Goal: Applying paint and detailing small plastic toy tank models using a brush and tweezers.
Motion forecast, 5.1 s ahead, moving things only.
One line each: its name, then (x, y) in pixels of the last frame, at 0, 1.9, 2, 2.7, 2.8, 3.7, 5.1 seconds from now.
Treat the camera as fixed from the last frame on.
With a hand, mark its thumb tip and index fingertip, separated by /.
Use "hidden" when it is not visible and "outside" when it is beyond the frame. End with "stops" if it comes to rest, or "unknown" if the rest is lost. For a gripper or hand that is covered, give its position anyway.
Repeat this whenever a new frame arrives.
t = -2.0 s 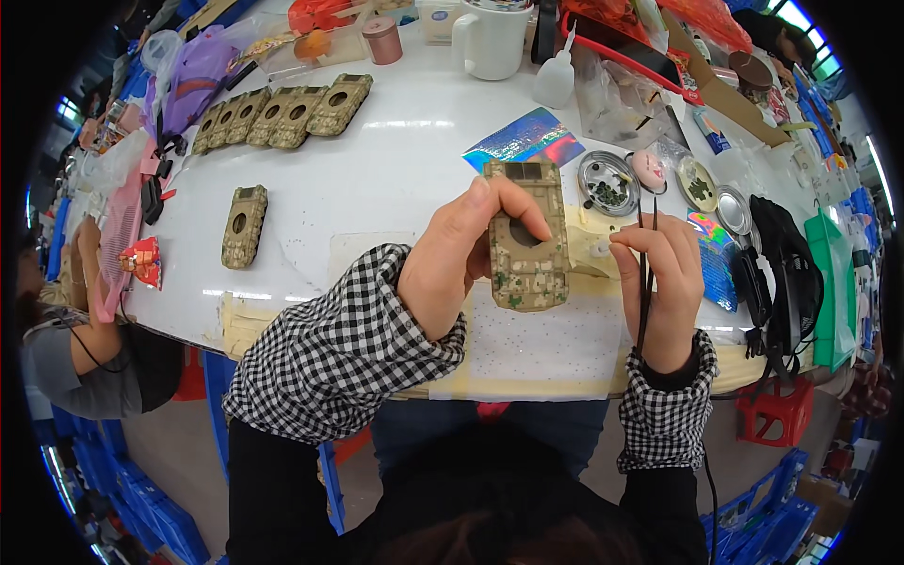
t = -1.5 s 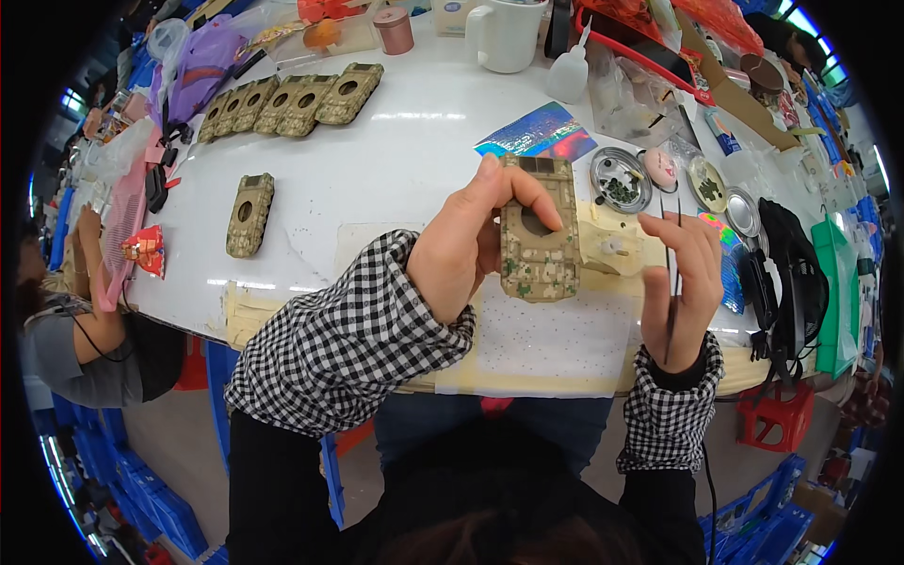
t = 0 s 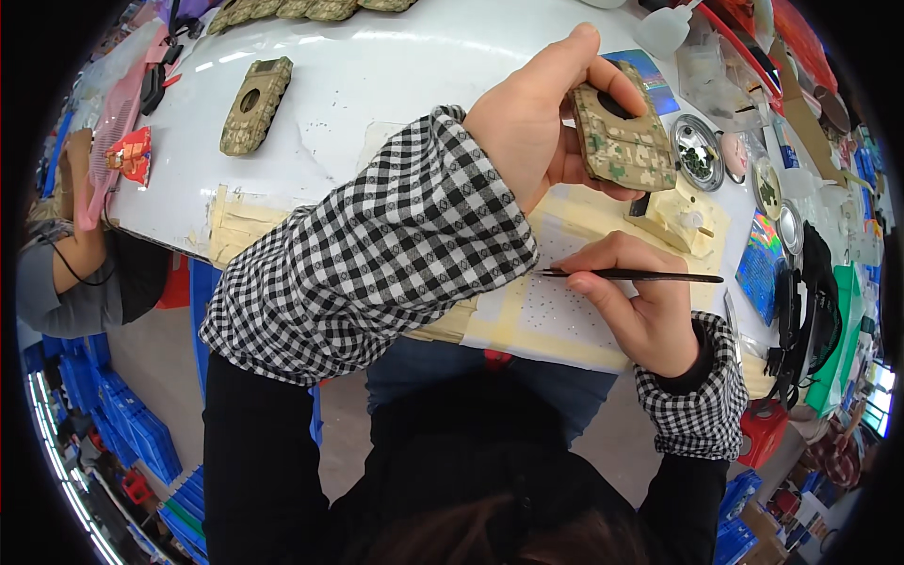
camouflage toy tank hull: (623, 127) (622, 128) (623, 129) (616, 131) (617, 144) (634, 210) (629, 207)
black tweezers: (633, 274) hidden (631, 274) (683, 297) (756, 306) (789, 271) (786, 262)
left hand: (578, 28)/(633, 110) (563, 30)/(630, 100) (563, 29)/(631, 102) (601, 54)/(636, 106) (611, 89)/(636, 120) (642, 191)/(651, 186) (638, 201)/(646, 184)

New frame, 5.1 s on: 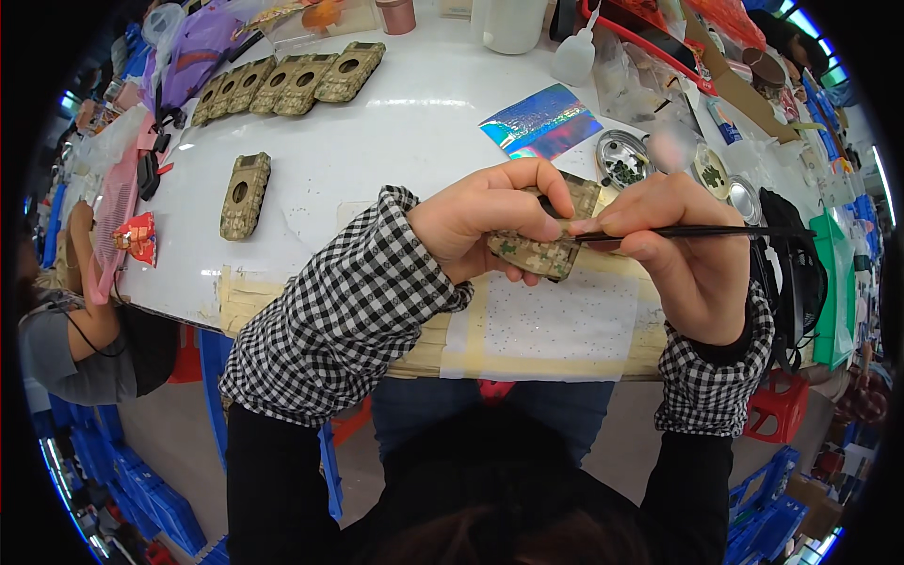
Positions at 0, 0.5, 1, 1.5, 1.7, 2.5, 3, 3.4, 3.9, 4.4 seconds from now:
left hand: (551, 225)/(562, 208) (548, 228)/(563, 209) (547, 228)/(562, 209) (547, 230)/(560, 208) (548, 230)/(561, 208) (544, 239)/(560, 212) stops

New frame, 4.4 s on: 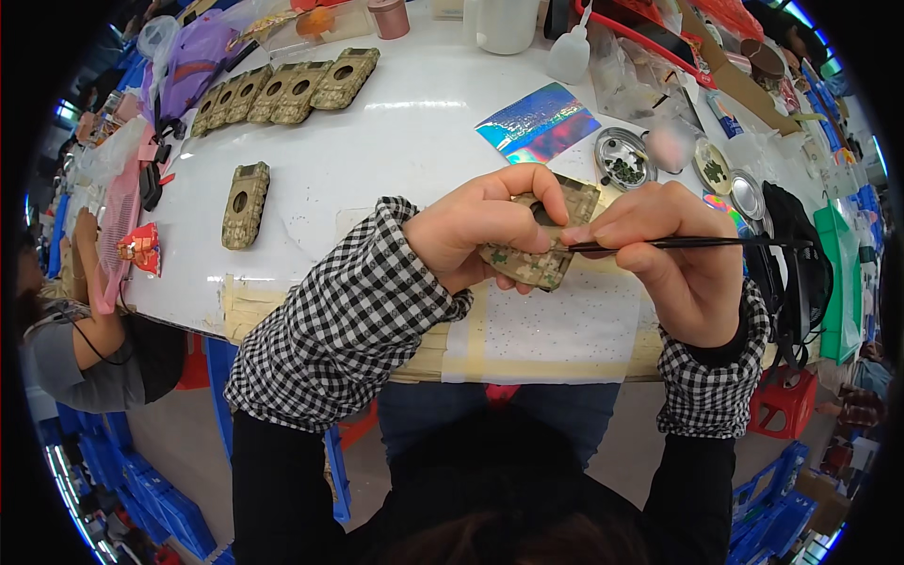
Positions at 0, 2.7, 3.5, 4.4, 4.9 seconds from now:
camouflage toy tank hull: (544, 236) (545, 237) (541, 233) (536, 198) (538, 186)
black tweezers: (685, 243) hidden (688, 228) (699, 269) (671, 264)
left hand: (538, 243)/(557, 216) (538, 248)/(556, 218) (534, 231)/(554, 211) (521, 169)/(548, 168) (506, 149)/(554, 144)

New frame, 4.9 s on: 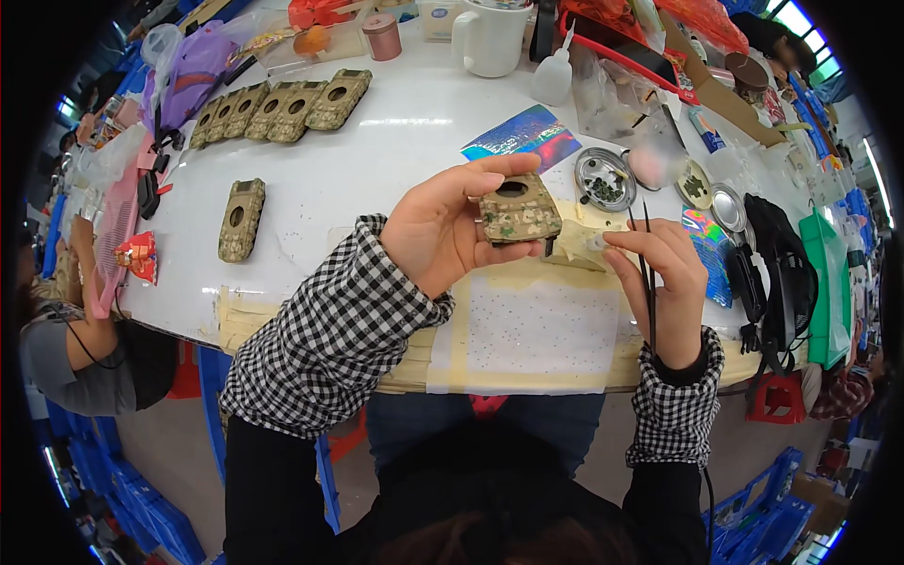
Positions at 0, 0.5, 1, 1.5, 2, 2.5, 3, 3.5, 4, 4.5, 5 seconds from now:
camouflage toy tank hull: (517, 206) (523, 213) (529, 219) (527, 216) (525, 217) (525, 217) (521, 212) (521, 212) (360, 215) (281, 224) (271, 222)
black tweezers: (647, 278) (706, 274) (656, 259) (648, 257) (645, 256) (647, 255) (689, 266) (641, 263) (674, 261) (675, 263) (676, 276)
thin glue applicator stick: (603, 244) (659, 226) (587, 226) (581, 229) (579, 230) (579, 229) (627, 237) (603, 235) stops
left hand: (487, 172)/(533, 166) (496, 175)/(539, 169) (521, 212)/(548, 173) (523, 224)/(551, 171) (521, 224)/(551, 172) (529, 222)/(551, 172) (520, 224)/(550, 171) (514, 212)/(551, 178) (350, 195)/(328, 164) (272, 216)/(258, 206) (309, 132)/(289, 129)
right hand: (613, 254)/(621, 237) (651, 228)/(663, 209) (615, 216)/(608, 209) (601, 220)/(602, 212) (601, 218)/(600, 215) (603, 218)/(600, 211) (655, 226)/(655, 220) (611, 234)/(618, 217) (652, 221)/(649, 219) (649, 224)/(648, 224) (651, 230)/(649, 228)

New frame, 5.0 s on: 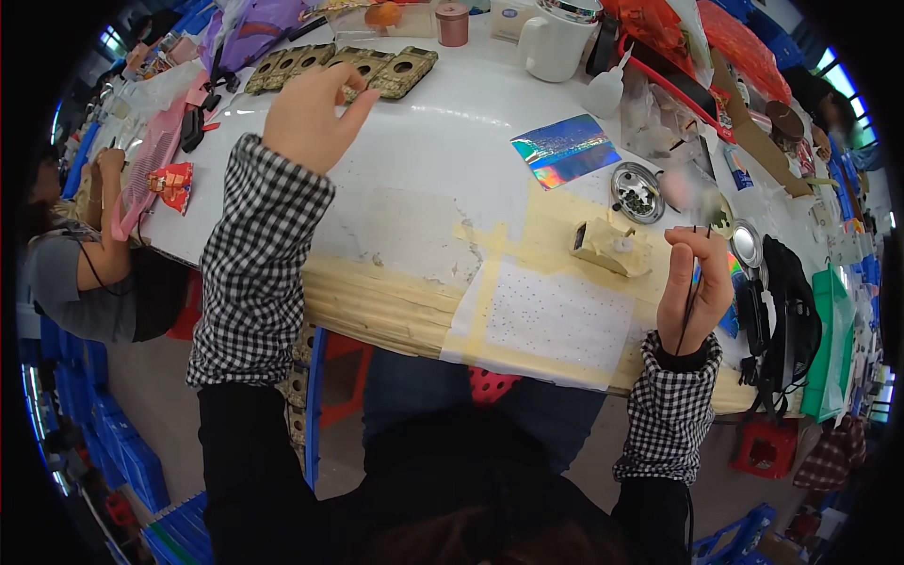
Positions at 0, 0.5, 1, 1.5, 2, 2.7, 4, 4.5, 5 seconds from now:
camouflage toy tank hull: (315, 173) (304, 169) (294, 166) stops
camouflage toy tank hull: (404, 72) (426, 59) (525, 169) (549, 149) (552, 182) (561, 199) (569, 224) (567, 219) (559, 205)
black tweezers: (692, 287) (698, 290) (692, 286) (699, 276) (663, 269) (702, 277) (677, 272) (706, 282) (660, 279)
thin glue applicator stick: (630, 233) (630, 233) (630, 233) (630, 233) (639, 232) (653, 231) (627, 236) (661, 240) (634, 239)
left hand: (370, 95)/(350, 90) (432, 81)/(409, 64) (565, 157)/(554, 154) (522, 113)/(553, 118) (526, 138)/(556, 153) (546, 153)/(563, 158) (571, 178)/(576, 174) (565, 174)/(572, 172) (548, 160)/(569, 165)
right hand: (675, 241)/(672, 239) (678, 241)/(678, 240) (672, 239)/(678, 245) (680, 236)/(681, 241) (635, 234)/(646, 213) (669, 235)/(679, 228) (644, 237)/(645, 233) (686, 237)/(680, 233) (639, 242)/(654, 231)

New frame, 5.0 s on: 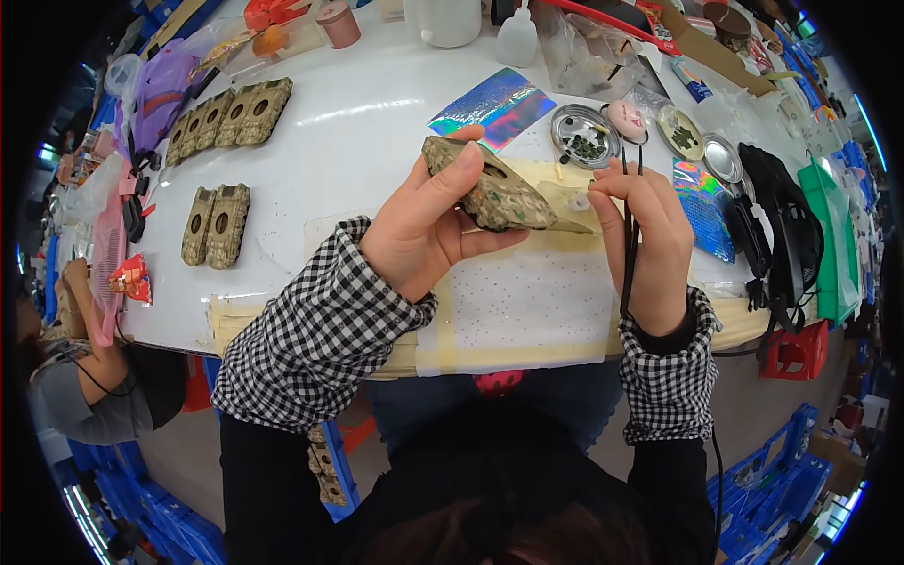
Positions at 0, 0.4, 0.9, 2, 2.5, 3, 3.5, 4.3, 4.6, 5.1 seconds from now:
camouflage toy tank hull: (489, 185) (484, 179) (476, 172) (480, 176) (481, 175) (487, 175) (492, 184) stops
black tweezers: (630, 233) (670, 300) (591, 313) (580, 300) (591, 295) (682, 249) (630, 220) stops
left hand: (458, 141)/(492, 134) (454, 136)/(484, 127) (452, 134)/(483, 128) (458, 136)/(500, 135) (457, 136)/(499, 136) (464, 147)/(466, 124) (475, 160)/(465, 133) (477, 159)/(467, 132) (474, 159)/(470, 133) (470, 157)/(475, 133)
right hand: (596, 196)/(609, 181) (686, 348)/(658, 226) (545, 326)/(549, 301) (534, 307)/(542, 302) (548, 302)/(553, 296) (664, 247)/(657, 226) (580, 212)/(579, 199) unknown

